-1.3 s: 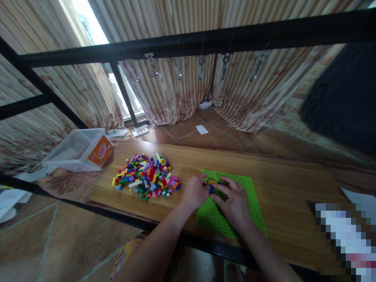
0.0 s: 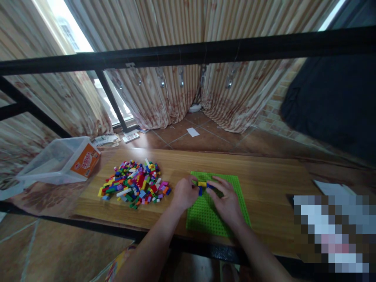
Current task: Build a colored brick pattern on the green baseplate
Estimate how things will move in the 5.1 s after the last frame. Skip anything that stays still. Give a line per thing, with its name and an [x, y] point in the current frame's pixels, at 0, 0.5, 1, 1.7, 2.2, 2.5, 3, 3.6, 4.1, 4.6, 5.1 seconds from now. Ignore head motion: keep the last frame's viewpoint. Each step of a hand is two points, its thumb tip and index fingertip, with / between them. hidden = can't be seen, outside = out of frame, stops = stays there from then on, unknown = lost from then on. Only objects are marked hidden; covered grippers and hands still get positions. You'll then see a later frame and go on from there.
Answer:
left hand: [196, 189]/[198, 181] [198, 181]/[201, 186] [198, 184]/[201, 185] [194, 179]/[197, 182] [214, 204]/[211, 184] [213, 207]/[210, 185] [211, 206]/[210, 189] [208, 207]/[209, 192] [207, 205]/[207, 188] [212, 206]/[211, 193] [213, 205]/[212, 193]
right hand: [209, 188]/[207, 182] [205, 181]/[202, 182] [204, 182]/[202, 183] [240, 174]/[233, 172] [219, 182]/[213, 179] [211, 181]/[208, 179] [201, 187]/[198, 187] [202, 189]/[199, 189] [205, 191]/[202, 187] [203, 191]/[200, 190] [206, 188]/[200, 189]

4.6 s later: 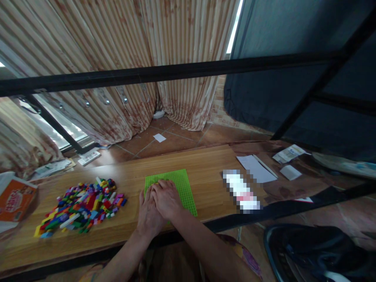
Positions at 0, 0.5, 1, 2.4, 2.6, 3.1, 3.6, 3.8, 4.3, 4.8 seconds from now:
left hand: [165, 203]/[165, 192] [165, 202]/[164, 192] [163, 202]/[159, 187] [165, 197]/[157, 180] [165, 197]/[157, 180] [164, 200]/[155, 186] [166, 202]/[157, 187] [168, 203]/[157, 187] [159, 202]/[153, 186] [147, 197]/[149, 185]
right hand: [154, 192]/[152, 193] [155, 189]/[152, 192] [167, 187]/[161, 185] [168, 183]/[162, 184] [168, 183]/[162, 184] [168, 182]/[163, 183] [169, 184]/[163, 184] [169, 184]/[165, 183] [170, 183]/[167, 181] [167, 181]/[166, 180]

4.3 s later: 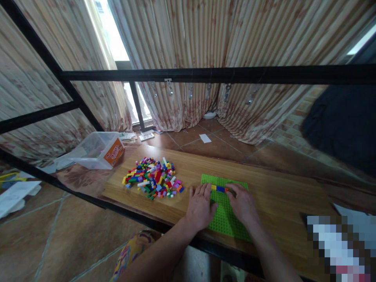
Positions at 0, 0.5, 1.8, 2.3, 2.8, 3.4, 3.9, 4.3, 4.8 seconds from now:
dark blue brick: hidden [206, 190] hidden [227, 195] [227, 195] [227, 197] stops
left hand: [216, 205]/[211, 185] [205, 193]/[207, 182] [208, 190]/[209, 181] [218, 201]/[221, 195] [220, 205]/[224, 197] [220, 206]/[225, 196] [223, 211]/[228, 199] stops
right hand: [229, 191]/[224, 186] [229, 188]/[224, 185] [233, 195]/[233, 193] [226, 198]/[228, 194] [229, 197]/[230, 195] stops

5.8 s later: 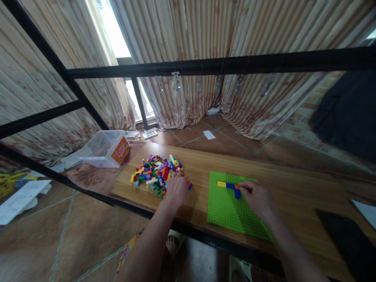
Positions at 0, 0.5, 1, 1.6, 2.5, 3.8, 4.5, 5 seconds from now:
orange brick: [189, 185] [189, 185] [192, 182] [221, 185] [223, 188] [219, 189] stops
left hand: [185, 186]/[189, 187] [186, 186]/[191, 182] [191, 185]/[195, 184] [220, 192]/[227, 187] [211, 187]/[215, 178] [195, 178]/[198, 171] [133, 182]/[132, 173] [143, 177]/[140, 172]
right hand: [242, 187]/[238, 187] [237, 188]/[234, 189] [238, 185]/[235, 186] [224, 190]/[219, 183] [224, 192]/[222, 188] [220, 190]/[219, 187] [214, 191]/[212, 186] [218, 191]/[216, 191]

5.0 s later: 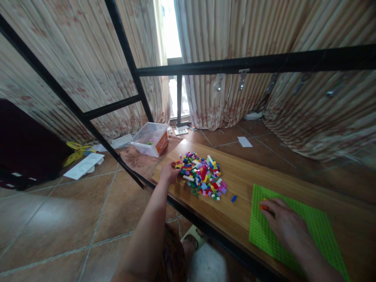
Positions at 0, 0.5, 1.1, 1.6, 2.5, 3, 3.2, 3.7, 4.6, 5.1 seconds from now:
orange brick: [264, 207] [240, 198] [237, 196] [237, 187] [239, 192] [241, 195] stops
dark green brick: hidden hidden hidden hidden [246, 201] [232, 185] [230, 184] [250, 194] [270, 207] [268, 206]
small light blue brick: hidden hidden hidden [237, 193] [248, 196] [253, 202] [243, 196] [239, 192] [231, 185] [231, 185]
left hand: [179, 170]/[176, 165] [181, 174]/[182, 162] [195, 172]/[195, 171] [238, 189]/[239, 188] [250, 198]/[250, 196] [236, 187]/[234, 180] [232, 185]/[230, 180] [250, 198]/[248, 195] [265, 211]/[268, 212] [261, 211]/[265, 207]
right hand: [263, 208]/[259, 206] [241, 201]/[236, 197] [241, 199]/[236, 196] [242, 192]/[237, 188] [251, 194]/[247, 196] [247, 198]/[243, 197] [239, 199]/[237, 189] [258, 196]/[253, 191] [275, 209]/[267, 201] [274, 207]/[265, 201]

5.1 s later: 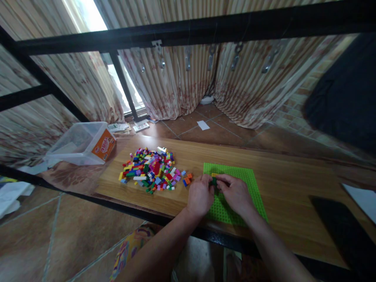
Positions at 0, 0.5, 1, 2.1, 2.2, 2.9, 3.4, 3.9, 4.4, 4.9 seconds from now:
left hand: [211, 188]/[213, 183] [210, 189]/[211, 177] [210, 189]/[211, 177] [208, 187]/[210, 176] [209, 186]/[211, 175] [213, 193]/[213, 181] [214, 191]/[215, 181] [215, 190]/[216, 177] [164, 153]/[171, 157] [120, 172]/[124, 169]
right hand: [218, 181]/[213, 178] [221, 185]/[210, 181] [223, 187]/[211, 184] [231, 190]/[218, 175] [236, 185]/[224, 173] [220, 186]/[211, 181] [216, 184]/[209, 182] [239, 180]/[229, 175] [203, 185]/[197, 183] [198, 188]/[194, 187]

